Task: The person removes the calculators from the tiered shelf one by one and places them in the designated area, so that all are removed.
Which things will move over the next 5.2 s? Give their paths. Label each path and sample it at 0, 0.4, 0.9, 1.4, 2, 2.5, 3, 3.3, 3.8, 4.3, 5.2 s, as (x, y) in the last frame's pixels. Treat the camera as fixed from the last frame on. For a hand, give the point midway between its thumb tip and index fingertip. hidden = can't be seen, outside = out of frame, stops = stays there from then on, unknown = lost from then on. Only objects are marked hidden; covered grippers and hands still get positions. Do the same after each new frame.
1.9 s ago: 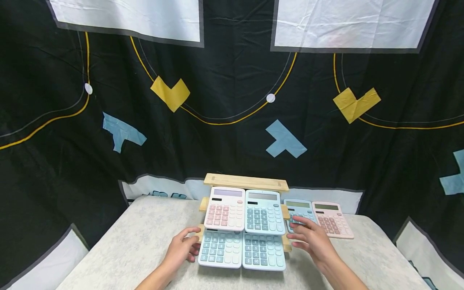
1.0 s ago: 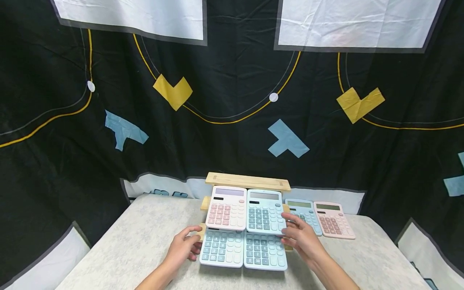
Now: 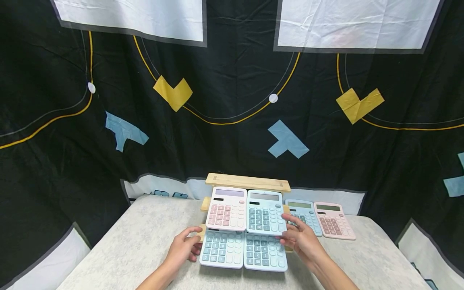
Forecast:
light blue calculator: (266, 213) (267, 213) (271, 214) (280, 215) (295, 220) (306, 224) (319, 229) (327, 232) (339, 238) (348, 243) hidden
right hand: (277, 222) (277, 223) (282, 224) (292, 226) (308, 231) (320, 235) (334, 238) (343, 243) (352, 249) (362, 254) unknown

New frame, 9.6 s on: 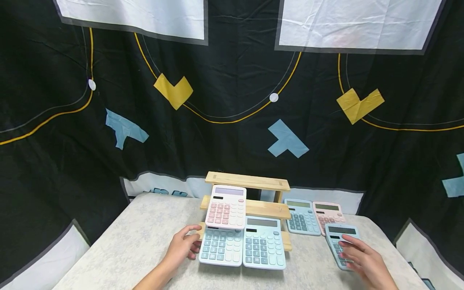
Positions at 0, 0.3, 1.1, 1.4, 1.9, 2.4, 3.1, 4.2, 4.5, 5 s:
right hand: (334, 238) (324, 233) (302, 228) (294, 226) (280, 222) (266, 218) (250, 214) (238, 216) stops

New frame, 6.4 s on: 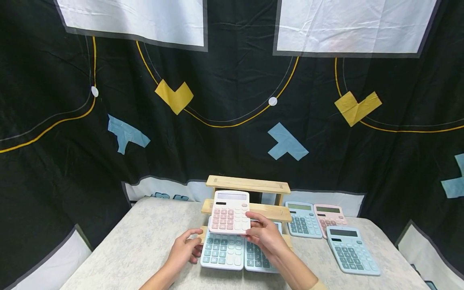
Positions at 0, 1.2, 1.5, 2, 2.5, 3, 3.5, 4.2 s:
pink calculator: (231, 212) (252, 214) (258, 214) (270, 216) (282, 218) (291, 220) (301, 225) (315, 232)
right hand: (241, 221) (263, 223) (270, 224) (282, 226) (294, 230) (304, 231) (313, 236) (329, 242)

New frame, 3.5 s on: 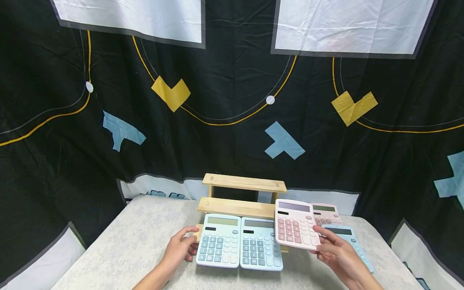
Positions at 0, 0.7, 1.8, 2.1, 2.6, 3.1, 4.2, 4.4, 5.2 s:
pink calculator: (297, 224) (311, 230) (315, 249) (314, 251) (313, 249) (311, 246) stops
right hand: (308, 234) (323, 240) (327, 258) (324, 261) (323, 260) (325, 259) (324, 262) (325, 261) (329, 265)

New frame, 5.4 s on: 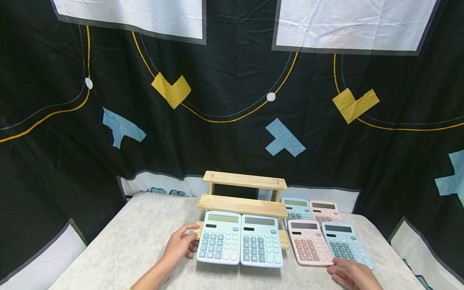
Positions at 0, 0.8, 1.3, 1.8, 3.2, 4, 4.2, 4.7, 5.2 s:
right hand: (329, 262) (364, 264) (367, 262) (366, 261) (349, 250) (315, 238) (307, 237) (294, 239) (284, 240)

